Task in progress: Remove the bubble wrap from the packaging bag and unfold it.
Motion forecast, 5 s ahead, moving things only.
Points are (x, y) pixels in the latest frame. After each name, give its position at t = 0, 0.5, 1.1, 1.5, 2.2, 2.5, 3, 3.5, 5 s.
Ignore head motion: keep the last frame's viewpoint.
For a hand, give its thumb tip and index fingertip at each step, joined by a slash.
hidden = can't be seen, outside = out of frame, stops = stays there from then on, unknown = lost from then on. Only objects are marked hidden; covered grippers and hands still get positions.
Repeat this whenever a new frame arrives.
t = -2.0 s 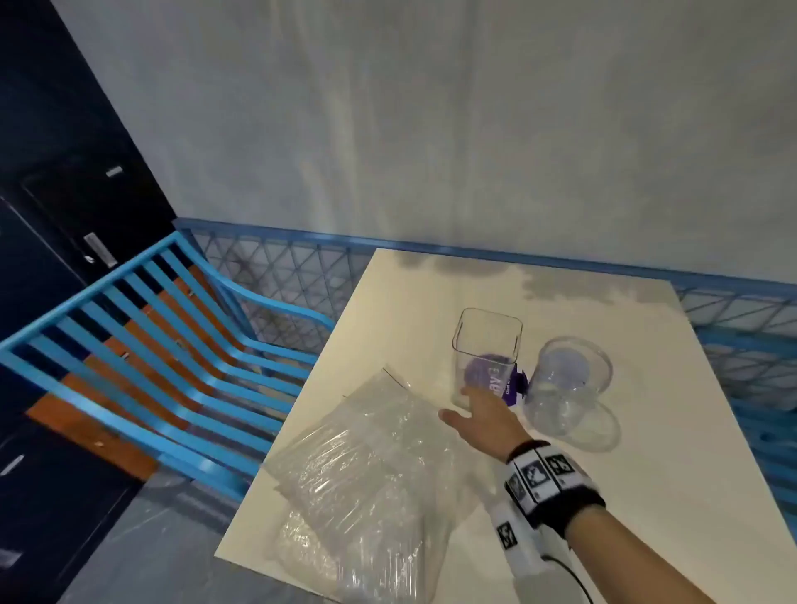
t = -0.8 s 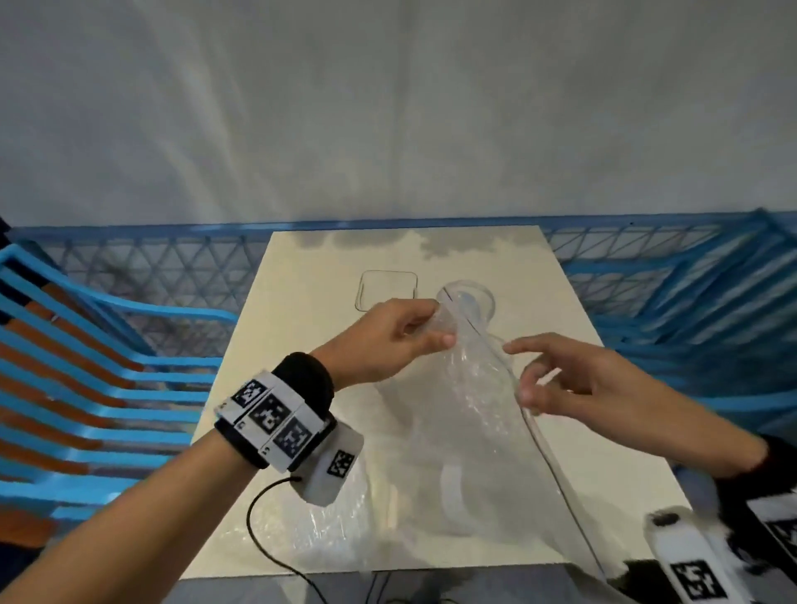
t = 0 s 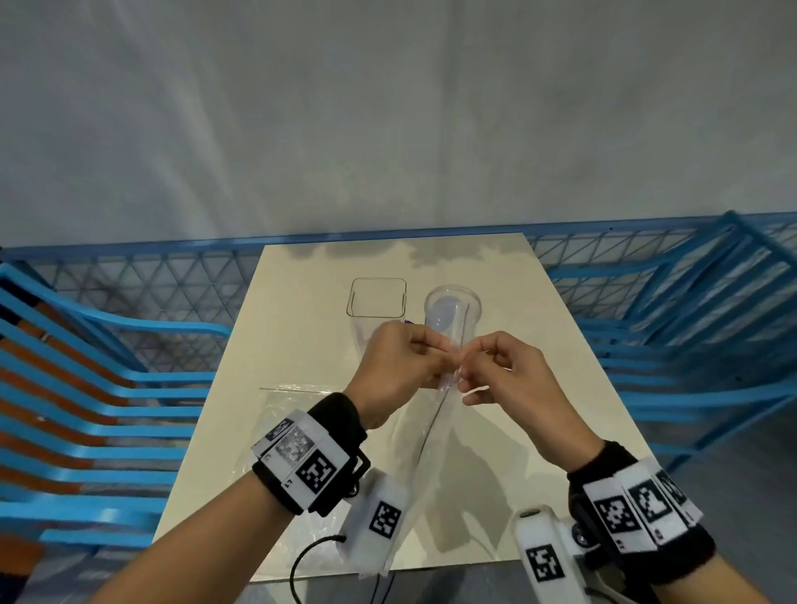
clear zip bag: (426, 442) (443, 462) (448, 444) (459, 428) (461, 404) (447, 389) (479, 368) (463, 381) (452, 374)
left hand: (455, 361)/(452, 358) (466, 355)/(457, 366) (437, 348)/(445, 338) (457, 370)/(457, 358) (425, 348)/(440, 343) (408, 373)/(454, 347) (418, 376)/(441, 316) (415, 415)/(429, 335) (438, 400)/(425, 371)
right hand: (468, 359)/(461, 359) (466, 363)/(459, 377) (467, 353)/(474, 353) (468, 352)/(453, 360) (478, 392)/(442, 368) (462, 403)/(464, 335) (554, 376)/(524, 317) (523, 373)/(517, 318) (498, 358)/(495, 358)

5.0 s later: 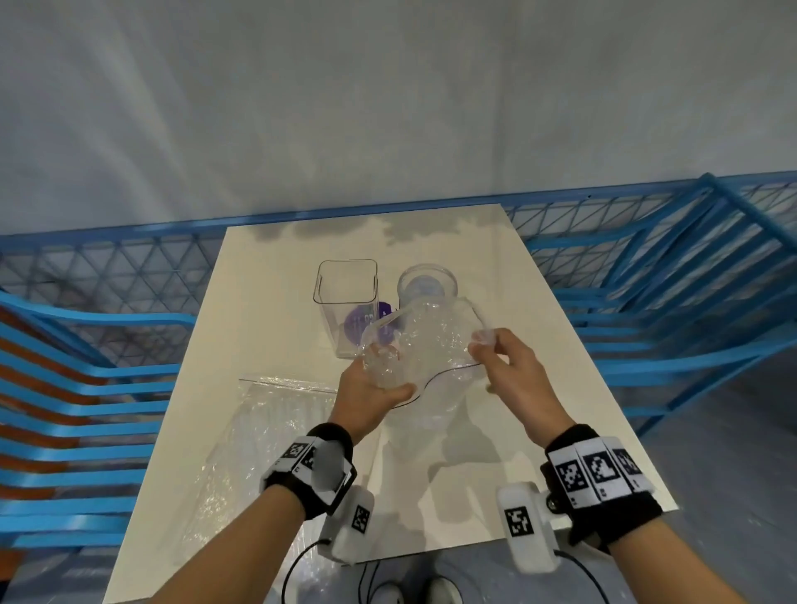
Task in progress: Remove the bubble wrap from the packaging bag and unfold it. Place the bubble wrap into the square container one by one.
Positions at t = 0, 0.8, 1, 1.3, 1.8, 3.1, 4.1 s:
clear zip bag: (426, 361) (449, 366) (433, 371) (416, 376) (391, 394) (250, 341) (271, 332)
bunch of clear plastic tubes: hidden hidden hidden hidden hidden (231, 260) (253, 242)
left hand: (412, 389)/(398, 359) (409, 404)/(431, 358) (398, 394)/(408, 344) (406, 433)/(372, 329) (375, 408)/(370, 350) (244, 322)/(233, 304) (261, 328)/(245, 309)
right hand: (473, 343)/(470, 343) (484, 357)/(505, 278) (481, 366)/(449, 311) (466, 372)/(444, 335) (429, 362)/(413, 342) (240, 269)/(257, 267) (250, 255)/(261, 256)

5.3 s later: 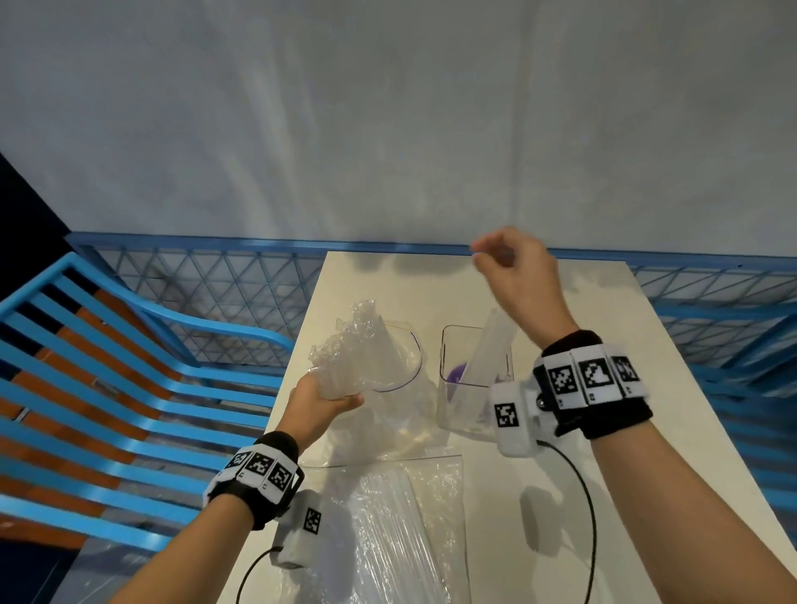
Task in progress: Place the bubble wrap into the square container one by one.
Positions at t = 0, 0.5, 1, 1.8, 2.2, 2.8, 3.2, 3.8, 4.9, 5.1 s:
clear zip bag: (380, 396) (361, 410) (384, 399) (379, 398) (379, 400) (364, 417) (377, 404) (384, 399) (378, 408) (380, 406)
bunch of clear plastic tubes: hidden (376, 363) (431, 308) (465, 354) (465, 354) hidden hidden hidden hidden hidden
bunch of clear plastic tubes: hidden hidden hidden hidden hidden (366, 367) (413, 330) (517, 279) hidden hidden
left hand: (365, 397)/(349, 366) (356, 411)/(347, 381) (369, 400)/(358, 369) (366, 403)/(352, 372) (366, 402)/(351, 372) (350, 417)/(349, 391) (359, 410)/(351, 379) (366, 406)/(360, 383) stops
right hand: (476, 256)/(470, 249) (362, 378)/(376, 355) (414, 291)/(418, 288) (468, 297)/(489, 255) (475, 282)/(466, 275) (348, 396)/(362, 348) (389, 311)/(396, 311) (527, 203)/(527, 210) (402, 341)/(409, 315) (411, 344)/(401, 333)

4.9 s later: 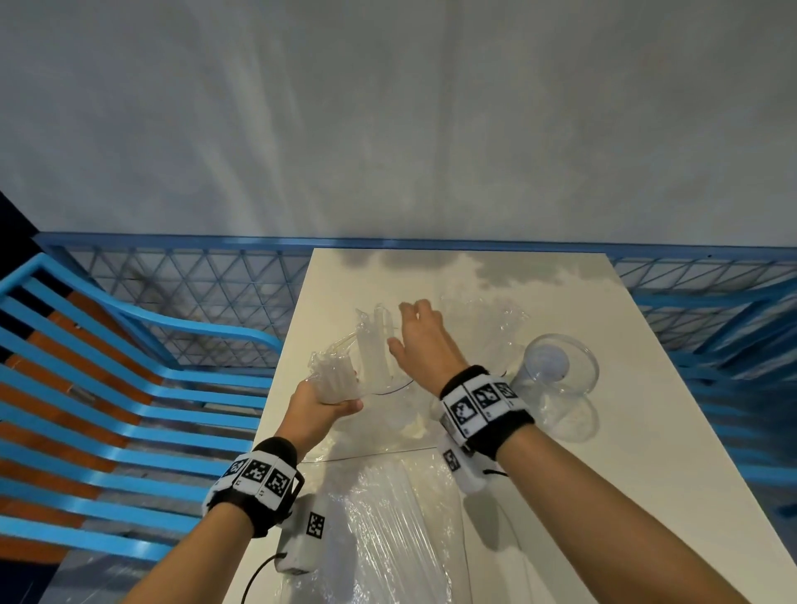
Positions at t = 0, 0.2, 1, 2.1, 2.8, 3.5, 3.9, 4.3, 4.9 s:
bunch of clear plastic tubes: (375, 349) (374, 350) (376, 353) (371, 360) (521, 269) (496, 320) hidden hidden hidden
bunch of clear plastic tubes: (334, 377) (333, 379) (334, 382) (328, 394) (327, 387) (328, 384) stops
left hand: (362, 401)/(352, 379) (361, 404)/(350, 380) (360, 408)/(352, 385) (351, 425)/(352, 393) (354, 420)/(350, 392) (357, 417)/(352, 393) (358, 410)/(352, 386) stops
right hand: (397, 334)/(403, 308) (405, 336)/(395, 326) (441, 320)/(471, 281) (347, 388)/(370, 336) (514, 229)/(516, 217) (479, 298)/(489, 294) (461, 291)/(449, 277) (434, 356)/(431, 269) (446, 319)/(449, 283)

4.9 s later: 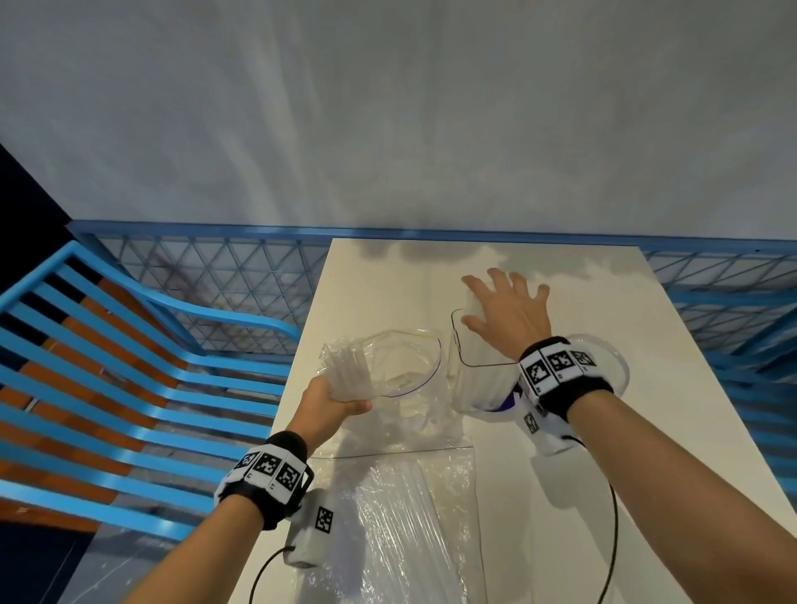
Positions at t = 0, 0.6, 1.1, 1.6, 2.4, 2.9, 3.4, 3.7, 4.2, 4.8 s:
clear zip bag: (395, 389) (382, 400) (381, 387) (381, 302) (373, 364) stops
bunch of clear plastic tubes: (346, 371) (350, 372) (417, 345) (571, 243) (492, 313) hidden hidden hidden hidden hidden
left hand: (371, 405)/(366, 381) (382, 413)/(354, 380) (358, 416)/(362, 369) (366, 339)/(356, 321) unknown
right hand: (466, 316)/(470, 278) (368, 380)/(378, 324) (396, 328)/(395, 333) (561, 203)/(569, 199) unknown

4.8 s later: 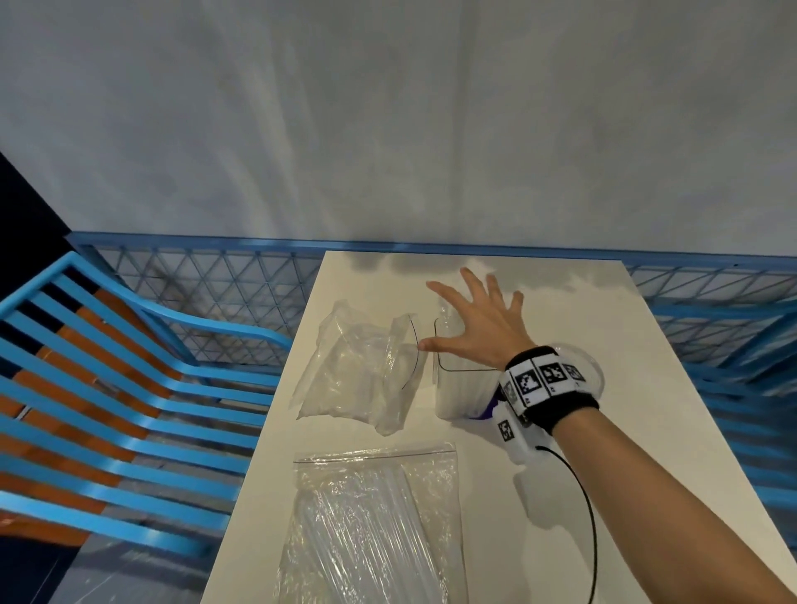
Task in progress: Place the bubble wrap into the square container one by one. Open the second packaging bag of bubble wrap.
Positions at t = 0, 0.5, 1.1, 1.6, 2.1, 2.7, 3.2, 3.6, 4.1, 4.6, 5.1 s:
clear zip bag of plastic tubes: (374, 532) (374, 532) hidden hidden (471, 597) outside (450, 583) (438, 578) (465, 571) (459, 566) (475, 582)

